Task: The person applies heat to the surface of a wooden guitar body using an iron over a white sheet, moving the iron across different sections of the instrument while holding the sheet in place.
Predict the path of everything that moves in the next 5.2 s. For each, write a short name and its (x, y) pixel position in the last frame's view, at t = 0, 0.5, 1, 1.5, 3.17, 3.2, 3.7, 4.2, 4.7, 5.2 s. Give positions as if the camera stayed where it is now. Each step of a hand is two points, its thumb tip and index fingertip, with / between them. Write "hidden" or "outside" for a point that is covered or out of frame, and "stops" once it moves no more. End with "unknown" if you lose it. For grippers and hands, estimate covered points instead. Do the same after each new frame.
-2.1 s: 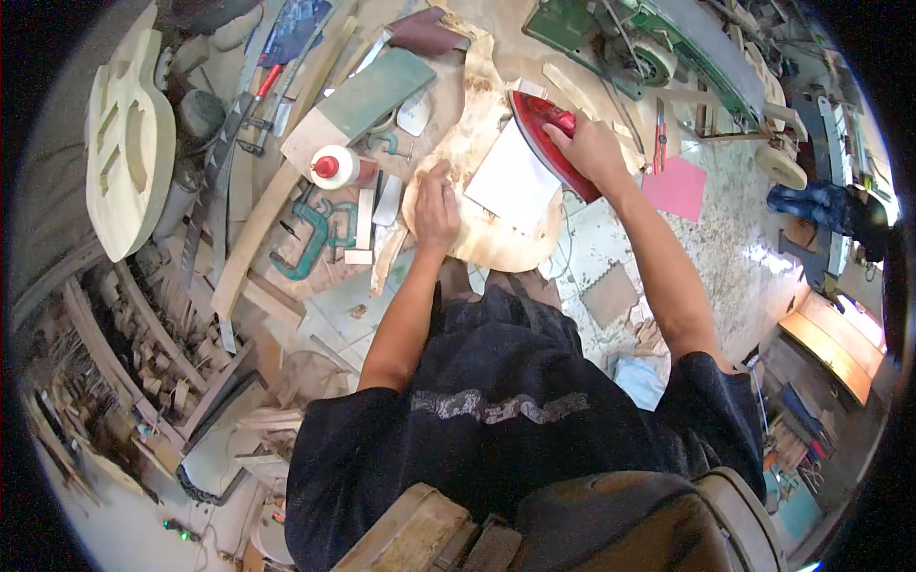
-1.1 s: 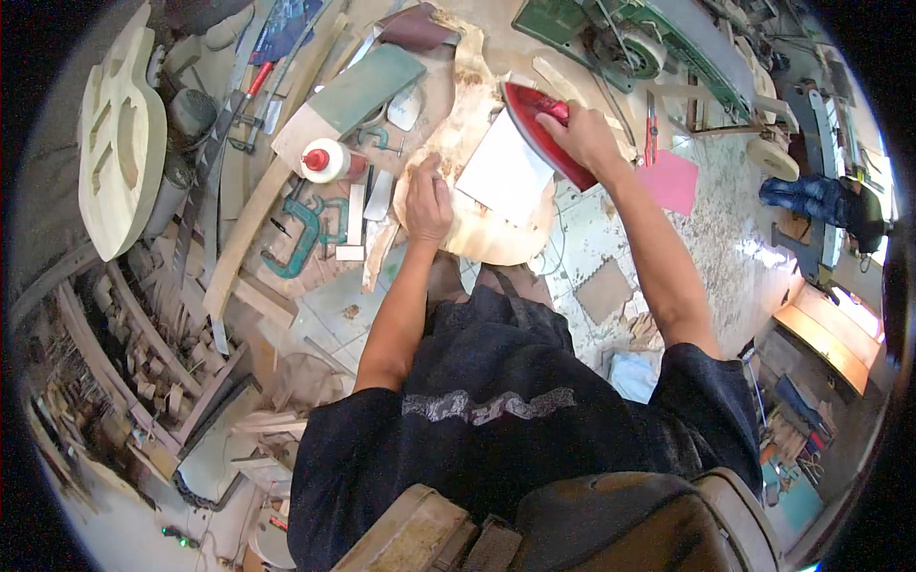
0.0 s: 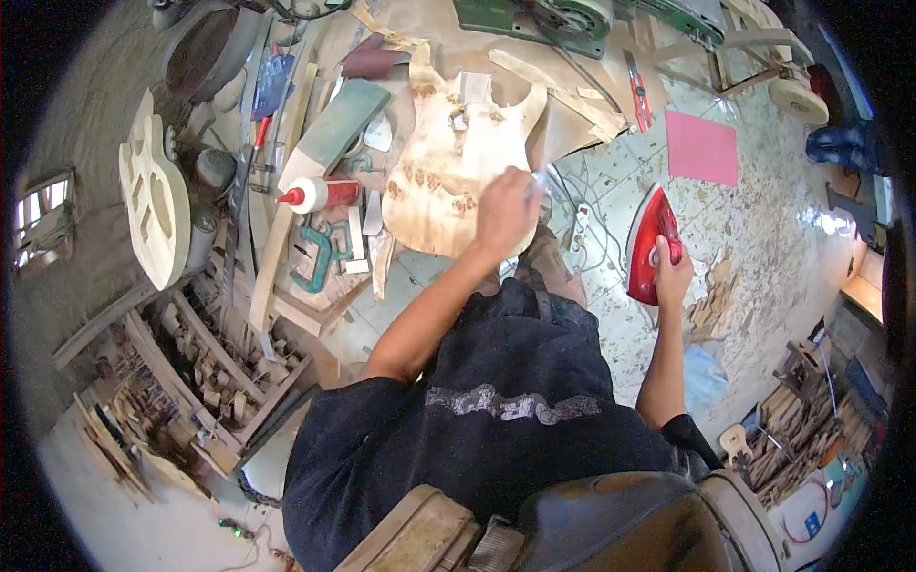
red clothes iron: (654, 246) (661, 263) (657, 259) (653, 268) (651, 270) (650, 270) (644, 273) (651, 276) (685, 250) (695, 233)
white paper sheet: (538, 186) (617, 102) (601, 99) stops
burl-veneered wooden guitar body: (461, 160) (461, 160) (461, 160) (461, 160) (461, 160) (461, 160) (461, 160) (474, 170) (477, 170) (498, 169)
left hand: (540, 187)/(527, 185) (586, 121)/(571, 117) (525, 175)/(499, 138) (505, 156)/(489, 132) (534, 213)/(534, 168) (533, 216)/(533, 172) (433, 241)/(425, 247) (459, 237)/(459, 227) (418, 228)/(435, 217) (463, 247)/(469, 223)
right hand: (660, 236)/(663, 246) (670, 257)/(670, 257) (669, 252)/(668, 257) (663, 259)/(664, 268) (661, 261)/(664, 266) (660, 261)/(664, 266) (655, 264)/(653, 275) (661, 266)/(663, 274) (693, 245)/(693, 249) (702, 224)/(702, 231)

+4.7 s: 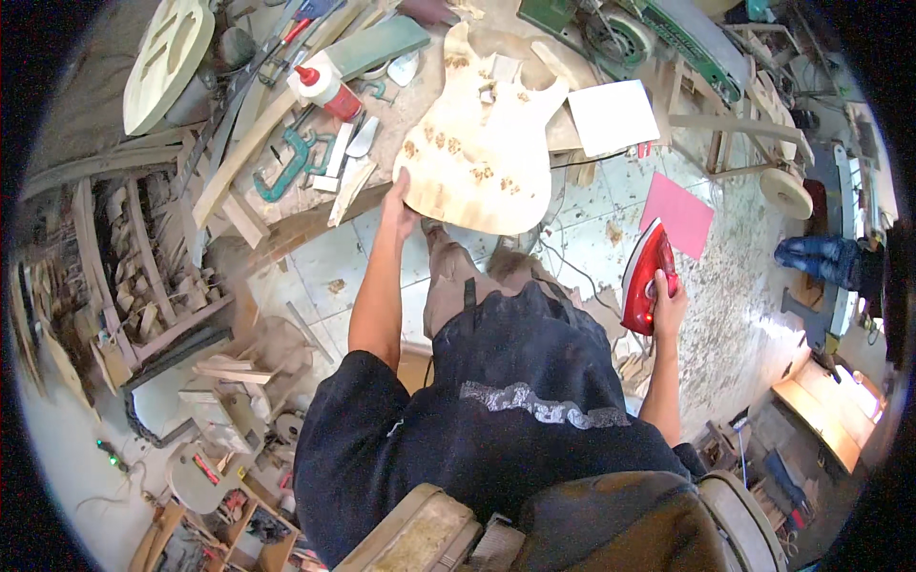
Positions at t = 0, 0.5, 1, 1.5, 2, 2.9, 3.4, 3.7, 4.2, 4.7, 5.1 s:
red clothes iron: (650, 277) (662, 266) (659, 277) (653, 305) (648, 311) (594, 247) (531, 187) (537, 167) (524, 180) (502, 175) (517, 172)
white paper sheet: (613, 117) (613, 117) (613, 117) (613, 117) (622, 116) (524, 162) (514, 148) (516, 135) stops
burl-veneered wooden guitar body: (479, 140) (500, 147) (497, 107) (497, 89) (507, 83) stops
left hand: (402, 171)/(420, 172) (438, 205)/(449, 189) (447, 166)/(460, 150) (447, 144)/(457, 139) (590, 95)/(575, 74) (473, 143)/(466, 141) (477, 128)/(466, 125) (490, 71)/(486, 55) stops
right hand: (660, 273)/(658, 280) (672, 258)/(670, 267) (670, 272)/(666, 280) (663, 302)/(657, 311) (656, 315)/(650, 321) (604, 247)/(598, 258) (546, 173)/(546, 197) (548, 156)/(551, 181) (541, 170)/(549, 195) (519, 165)/(529, 190) (530, 160)/(542, 186)

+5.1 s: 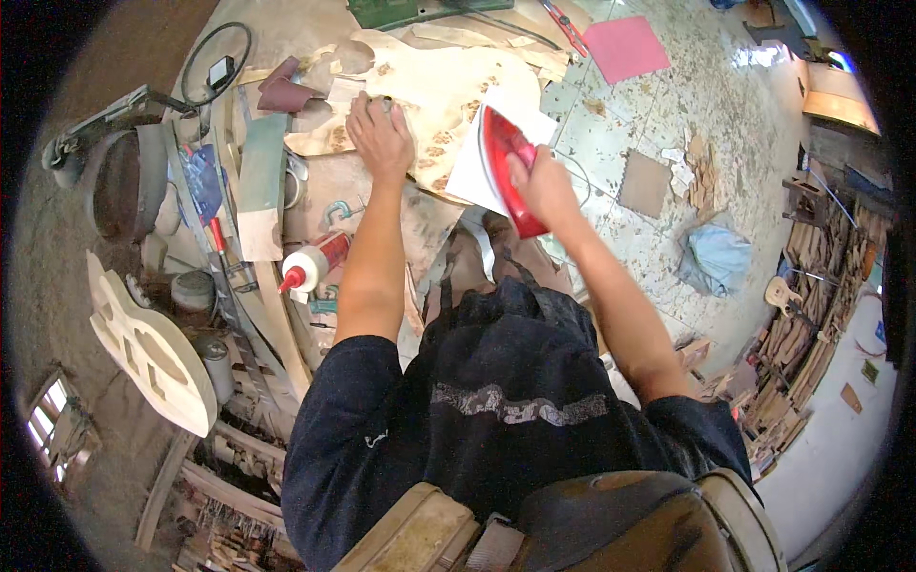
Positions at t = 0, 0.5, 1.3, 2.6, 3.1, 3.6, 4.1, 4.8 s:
red clothes iron: (511, 169) (513, 176) (528, 174) (542, 154) (541, 154) (542, 138) (520, 159) (532, 154)
right hand: (513, 152)/(539, 159) (518, 157)/(545, 164) (527, 158)/(553, 158) (539, 141)/(564, 142) (536, 139)/(563, 137) (536, 128)/(563, 129) (522, 142)/(549, 145) (529, 142)/(554, 144)

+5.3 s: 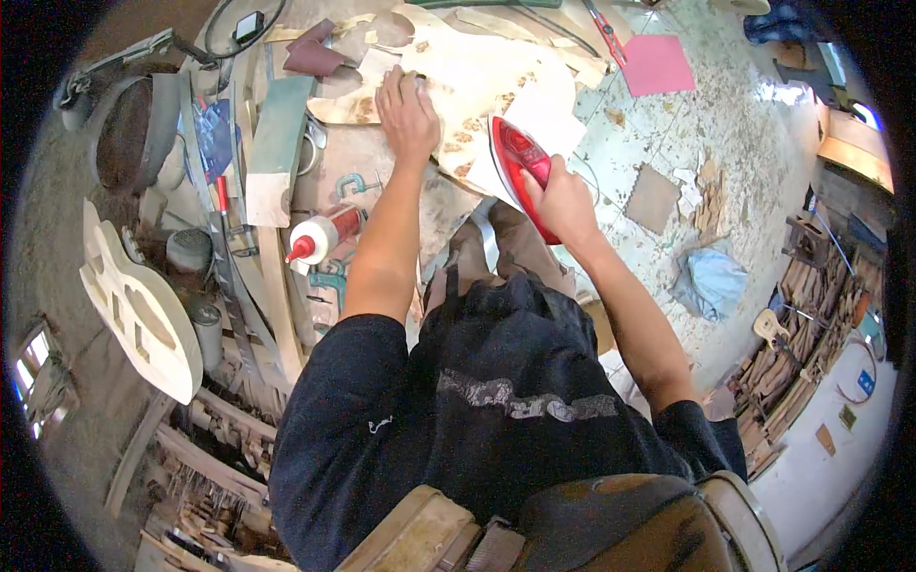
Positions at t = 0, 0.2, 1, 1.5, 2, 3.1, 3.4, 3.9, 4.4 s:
red clothes iron: (527, 176) (564, 143) (553, 135) (572, 138) (558, 185) (557, 185) (559, 171) (556, 163) (549, 160)
right hand: (530, 168)/(556, 167) (560, 130)/(586, 136) (549, 125)/(577, 130) (568, 124)/(595, 132) (563, 168)/(585, 179) (561, 168)/(585, 175) (562, 153)/(587, 161) (558, 153)/(584, 157) (547, 159)/(573, 158)

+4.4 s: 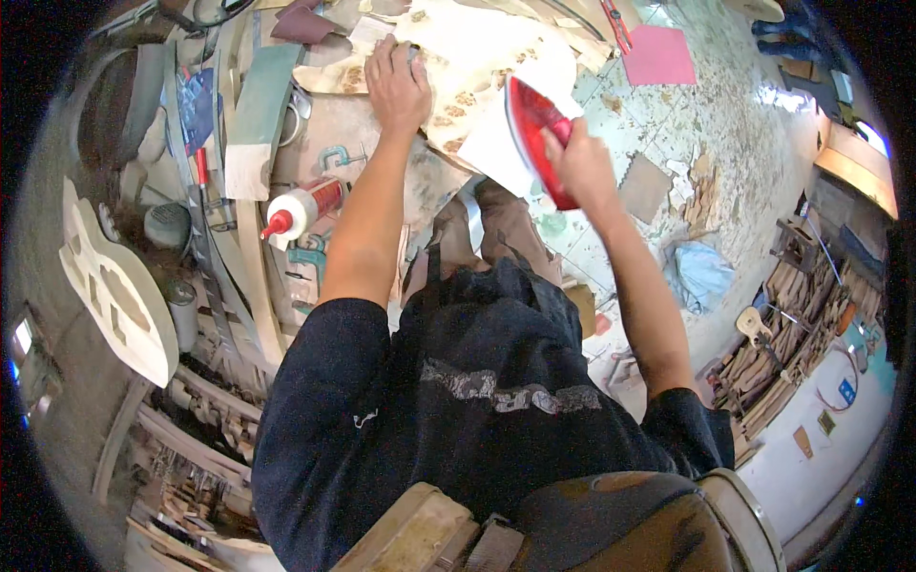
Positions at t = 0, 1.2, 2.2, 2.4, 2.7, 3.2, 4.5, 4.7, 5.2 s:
red clothes iron: (542, 140) (540, 155) (510, 120) (542, 136) (528, 132) (523, 121) stops
white paper sheet: (504, 140) (504, 140) (504, 140) (509, 157) (508, 162) (507, 160) (515, 162) stops
left hand: (421, 59)/(407, 41) (448, 297)/(444, 288) (501, 194)/(501, 188) (506, 174)/(510, 169) (511, 168)/(515, 164) (510, 167)/(515, 162) (483, 218)/(489, 210) (488, 218)/(492, 210) (488, 212)/(494, 205)
right hand: (540, 140)/(568, 140) (548, 171)/(557, 144) (503, 126)/(519, 94) (527, 136)/(541, 104) (515, 133)/(531, 102) (516, 126)/(532, 94) (520, 128)/(531, 98) (522, 126)/(531, 98) (531, 128)/(539, 98)

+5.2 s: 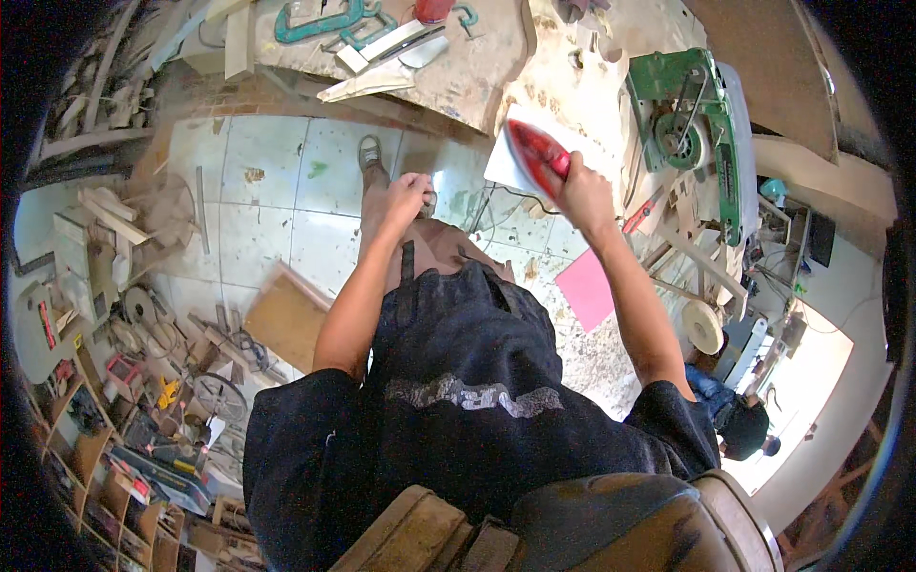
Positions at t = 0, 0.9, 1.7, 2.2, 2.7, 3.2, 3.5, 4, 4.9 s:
red clothes iron: (541, 162) (546, 166) (541, 153) (530, 141) (577, 274) (564, 308) (560, 298) (551, 306) (549, 308)
white paper sheet: (527, 154) (527, 154) (527, 154) (527, 154) (541, 160) (553, 49) (583, 45) (552, 102) (552, 102)
left hand: (427, 175)/(431, 181) (459, 170)/(462, 177) (456, 171)/(463, 175) (447, 169)/(455, 174) (472, 150)/(464, 161) (501, 34)/(503, 32) (528, 30)/(534, 23) (507, 107)/(500, 79) (502, 189)/(536, 168)
right hand: (544, 168)/(571, 165) (553, 171)/(578, 172) (553, 161)/(573, 153) (539, 151)/(561, 146) (579, 270)/(584, 279) (573, 304)/(565, 311) (567, 294)/(560, 304) (559, 301)/(552, 314) (556, 304)/(549, 314)

